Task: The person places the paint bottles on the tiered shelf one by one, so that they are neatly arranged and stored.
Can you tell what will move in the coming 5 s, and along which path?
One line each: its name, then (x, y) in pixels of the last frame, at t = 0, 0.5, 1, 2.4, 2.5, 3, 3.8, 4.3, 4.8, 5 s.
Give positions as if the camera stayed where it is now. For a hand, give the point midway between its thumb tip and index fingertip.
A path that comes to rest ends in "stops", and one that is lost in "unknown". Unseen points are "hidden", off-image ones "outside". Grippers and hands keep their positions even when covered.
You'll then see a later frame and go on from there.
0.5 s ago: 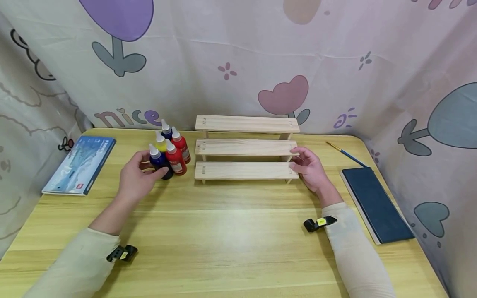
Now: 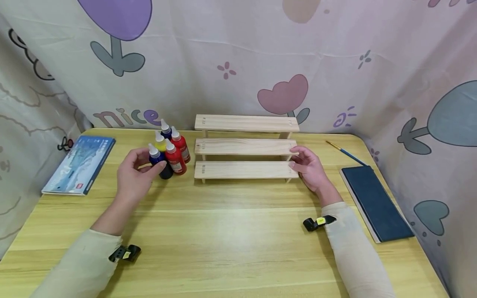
blue paint bottle: (159, 161) (159, 161) (158, 162) (185, 113) (187, 108) (199, 96) (213, 100) stops
left hand: (150, 155) (152, 156) (150, 156) (178, 103) (181, 97) (196, 84) (211, 91) stops

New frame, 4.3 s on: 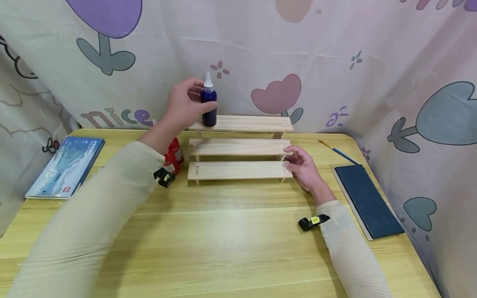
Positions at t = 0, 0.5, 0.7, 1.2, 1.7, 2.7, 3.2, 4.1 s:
left hand: (206, 94) (207, 94) (208, 93) (206, 91) (206, 90) (202, 87) (203, 87) (183, 88)

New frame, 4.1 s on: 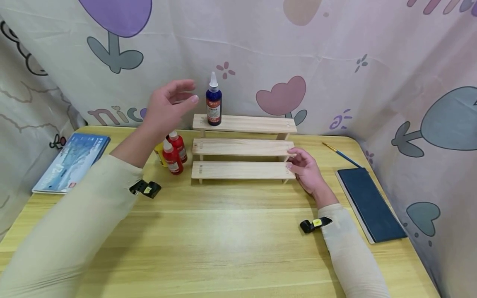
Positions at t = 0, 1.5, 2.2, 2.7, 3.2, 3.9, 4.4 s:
red paint bottle: (172, 158) (172, 158) (173, 161) (174, 165) (175, 167) (176, 161) (186, 149)
left hand: (190, 88) (159, 138) (161, 148) (163, 153) (164, 154) (165, 147) (176, 134)

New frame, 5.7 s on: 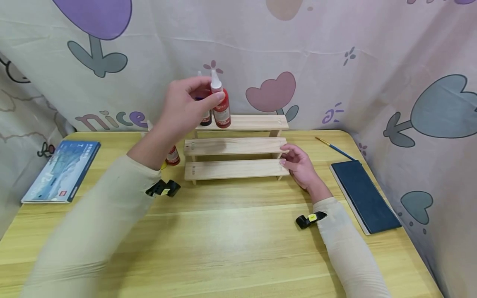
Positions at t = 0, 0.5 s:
red paint bottle: (220, 102) (245, 92)
left hand: (217, 87) (245, 79)

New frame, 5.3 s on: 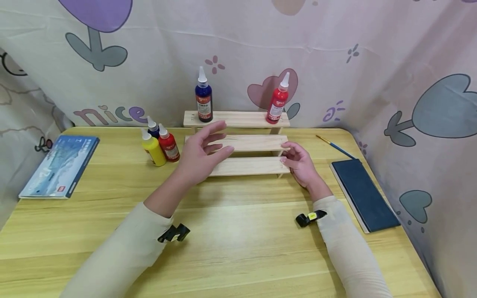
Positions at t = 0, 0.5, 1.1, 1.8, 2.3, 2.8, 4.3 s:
left hand: (224, 133) (200, 138) (165, 143) (131, 142) (134, 138) (142, 137) (141, 142)

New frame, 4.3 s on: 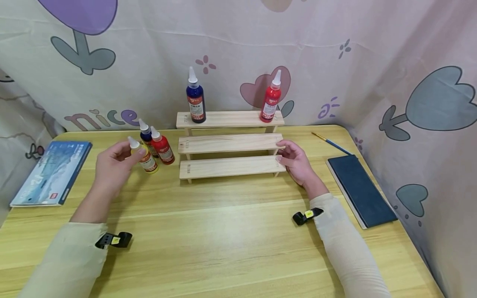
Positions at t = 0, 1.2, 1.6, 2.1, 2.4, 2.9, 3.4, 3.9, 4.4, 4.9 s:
yellow paint bottle: (143, 156) (144, 140) (159, 131) (177, 125) (188, 127) (196, 128) stops
left hand: (133, 145) (133, 127) (149, 116) (172, 111) (184, 114) (193, 114) (192, 114) (192, 116) (175, 120) (148, 116)

